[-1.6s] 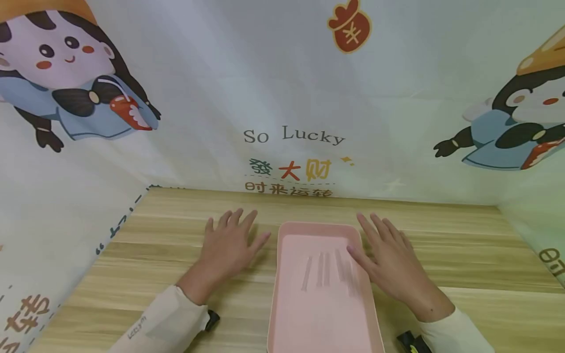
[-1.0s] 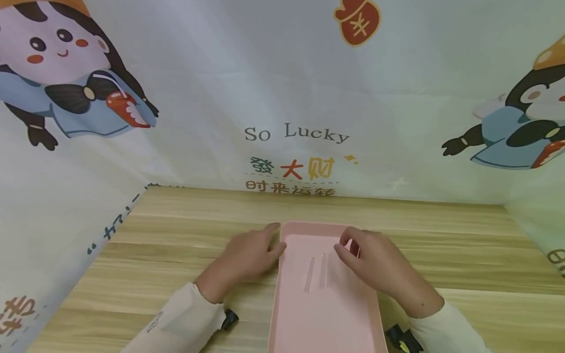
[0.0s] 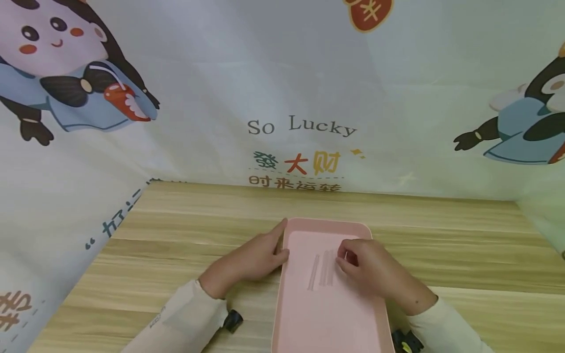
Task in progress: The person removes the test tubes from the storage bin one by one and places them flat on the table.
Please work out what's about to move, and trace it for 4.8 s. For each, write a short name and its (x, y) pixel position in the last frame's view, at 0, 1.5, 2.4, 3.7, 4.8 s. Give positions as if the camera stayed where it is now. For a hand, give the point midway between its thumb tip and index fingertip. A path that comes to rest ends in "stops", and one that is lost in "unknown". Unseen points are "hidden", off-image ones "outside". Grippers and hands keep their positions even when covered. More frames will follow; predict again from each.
right hand: (328, 256) (338, 264) stops

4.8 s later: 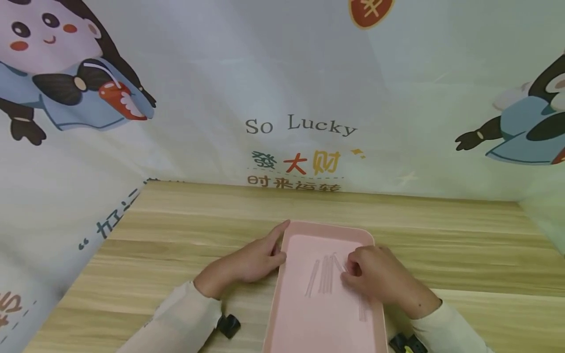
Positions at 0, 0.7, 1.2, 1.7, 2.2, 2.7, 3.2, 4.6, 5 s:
pink plastic tray: (327, 290) (323, 290) (317, 288) stops
clear test tube: (342, 268) (347, 249) (357, 240) (368, 238) (371, 243) (369, 249) (370, 251) (374, 250) hidden
left hand: (281, 231) (278, 229) (271, 226) (269, 224) stops
right hand: (339, 268) (341, 251) (348, 245) (357, 242) (360, 245) stops

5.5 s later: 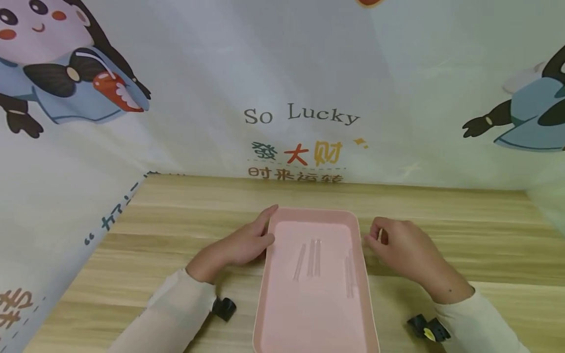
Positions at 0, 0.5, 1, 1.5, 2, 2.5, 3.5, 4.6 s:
right hand: (356, 236) (350, 238) (343, 245) (341, 255) (340, 258) stops

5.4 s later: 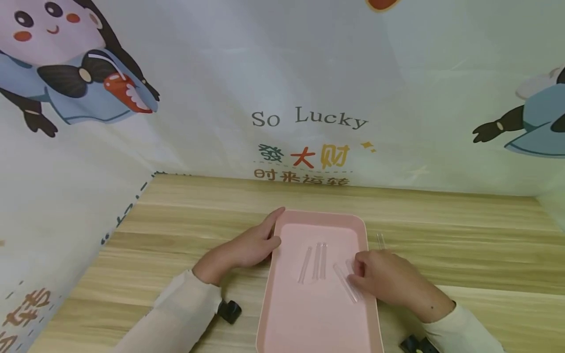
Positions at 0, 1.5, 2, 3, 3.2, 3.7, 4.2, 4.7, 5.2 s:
clear test tube: (354, 275) (357, 266) (362, 258) (378, 248) (385, 246) (389, 247) stops
right hand: (344, 269) (346, 260) (349, 254) (364, 242) (370, 240) (374, 240) (375, 243) stops

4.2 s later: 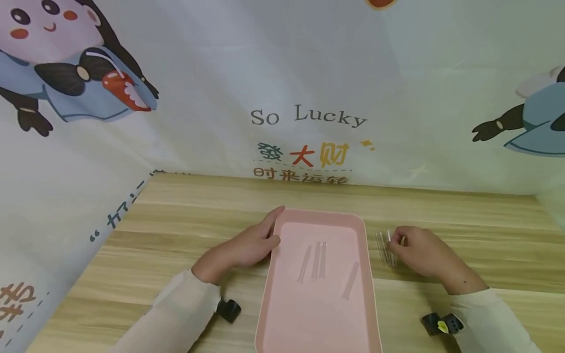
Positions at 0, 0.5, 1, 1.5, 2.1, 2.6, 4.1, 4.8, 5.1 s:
right hand: (375, 242) (374, 242) (375, 244) (374, 244) (373, 243) (372, 241) (352, 250) (347, 257) (344, 259)

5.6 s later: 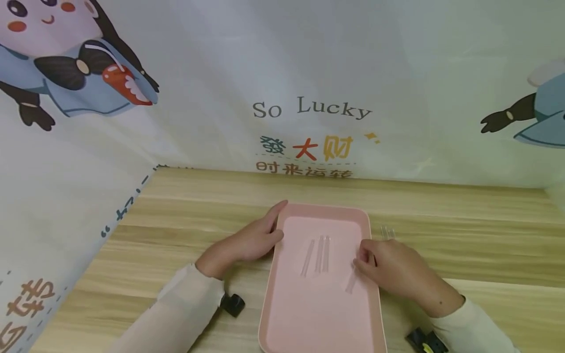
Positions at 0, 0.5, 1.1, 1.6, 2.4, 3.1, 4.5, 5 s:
clear test tube: (354, 276) (353, 275) (360, 277) (361, 277) (360, 277) (359, 268) (371, 251) (380, 244)
right hand: (348, 256) (347, 260) (347, 263) (346, 266) (347, 265) (347, 256) (360, 240) (368, 234)

